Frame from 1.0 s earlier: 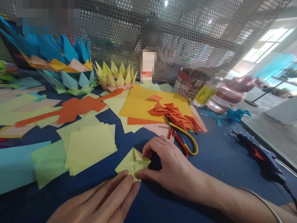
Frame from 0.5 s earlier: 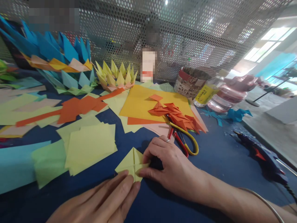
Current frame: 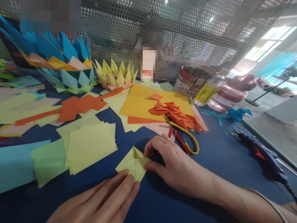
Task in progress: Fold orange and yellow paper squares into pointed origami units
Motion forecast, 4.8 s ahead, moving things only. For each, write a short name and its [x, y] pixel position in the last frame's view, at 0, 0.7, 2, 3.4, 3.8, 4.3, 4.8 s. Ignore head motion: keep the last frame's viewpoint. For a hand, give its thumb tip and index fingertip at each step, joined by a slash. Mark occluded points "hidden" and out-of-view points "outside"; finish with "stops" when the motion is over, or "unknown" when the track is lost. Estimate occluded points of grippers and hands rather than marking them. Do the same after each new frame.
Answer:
left hand: [117, 207]/[134, 187] [122, 173]/[130, 162] [130, 165]/[124, 175] [130, 165]/[133, 164] [124, 162]/[122, 154] [116, 157]/[123, 150] [131, 160]/[126, 148]
right hand: [146, 163]/[148, 160] [142, 169]/[142, 162] [136, 183]/[141, 164] [129, 182]/[140, 163] [130, 185]/[141, 163] stops

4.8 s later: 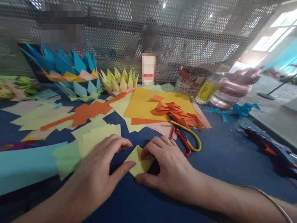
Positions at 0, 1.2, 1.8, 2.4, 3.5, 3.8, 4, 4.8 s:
left hand: [135, 157]/[130, 146] [133, 162]/[138, 162] [131, 179]/[140, 179] [127, 176]/[138, 182] [134, 184]/[139, 177] [134, 186]/[137, 179] [135, 181]/[138, 180] [135, 178]/[144, 169]
right hand: [135, 180]/[144, 160] [149, 161]/[148, 166] [151, 165]/[140, 169] [148, 160]/[145, 175] [155, 172]/[149, 181] [157, 171]/[156, 182] [158, 156]/[141, 161] [152, 160]/[145, 170]

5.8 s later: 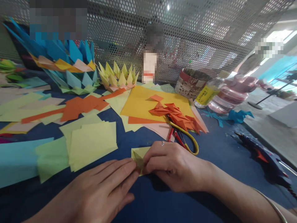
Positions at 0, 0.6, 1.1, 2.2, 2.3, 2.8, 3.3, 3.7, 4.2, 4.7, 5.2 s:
small folded yellow origami paper: [140, 161] [141, 158] [142, 162] [143, 162] [139, 156] [138, 155] [141, 160] stops
left hand: [129, 189]/[141, 174] [133, 194]/[138, 176] [131, 194]/[136, 177] [131, 194]/[148, 173] [131, 191]/[146, 171] [128, 189]/[141, 173] [120, 186]/[138, 170] [108, 179]/[140, 169] [107, 182]/[137, 173] [109, 183]/[134, 174] [121, 181]/[137, 174]
right hand: [152, 165]/[146, 180] [148, 175]/[149, 179] [159, 160]/[146, 168] [153, 159]/[148, 170] [152, 157]/[145, 168] [145, 162]/[142, 167] [148, 165]/[141, 173] [148, 166]/[141, 175] [150, 168]/[145, 180] [151, 170]/[145, 187] [152, 171]/[143, 185]

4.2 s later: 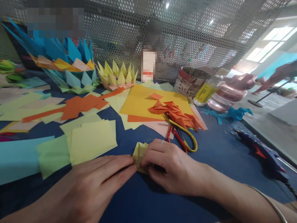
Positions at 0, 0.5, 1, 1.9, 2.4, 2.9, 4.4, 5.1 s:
small folded yellow origami paper: [140, 156] [140, 156] [140, 155] [141, 158] [145, 161] [140, 160] stops
left hand: [107, 178]/[137, 169] [109, 178]/[133, 170] [121, 177]/[136, 171] [123, 183]/[134, 172] [128, 184]/[141, 170] [134, 184]/[140, 172] [128, 185]/[143, 174] [130, 184]/[141, 177]
right hand: [149, 164]/[145, 176] [150, 166]/[144, 182] [151, 167]/[143, 180] [155, 163]/[145, 173] [155, 153]/[148, 159] [149, 164]/[138, 169] [152, 164]/[146, 177] [152, 170]/[152, 178]

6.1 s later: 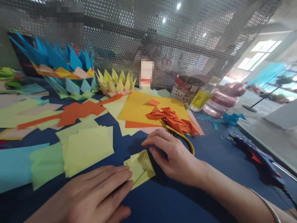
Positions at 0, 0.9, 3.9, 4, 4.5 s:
small folded yellow origami paper: [140, 168] [133, 165] [124, 144] [124, 144] [127, 145]
left hand: [124, 198]/[133, 185] [122, 152]/[131, 148] unknown
right hand: [152, 146]/[142, 148] [144, 156]/[147, 158] [125, 152]/[138, 150] [125, 152]/[139, 150] [130, 150]/[129, 149]

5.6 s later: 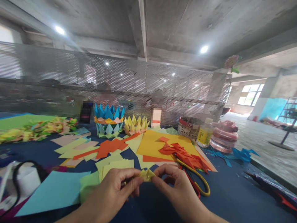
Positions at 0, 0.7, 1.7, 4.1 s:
left hand: [146, 179]/[139, 191] [147, 178]/[138, 189] [145, 173]/[135, 194] unknown
right hand: [150, 174]/[150, 181] [152, 171]/[152, 178] [152, 171]/[152, 178] [148, 181]/[153, 189]

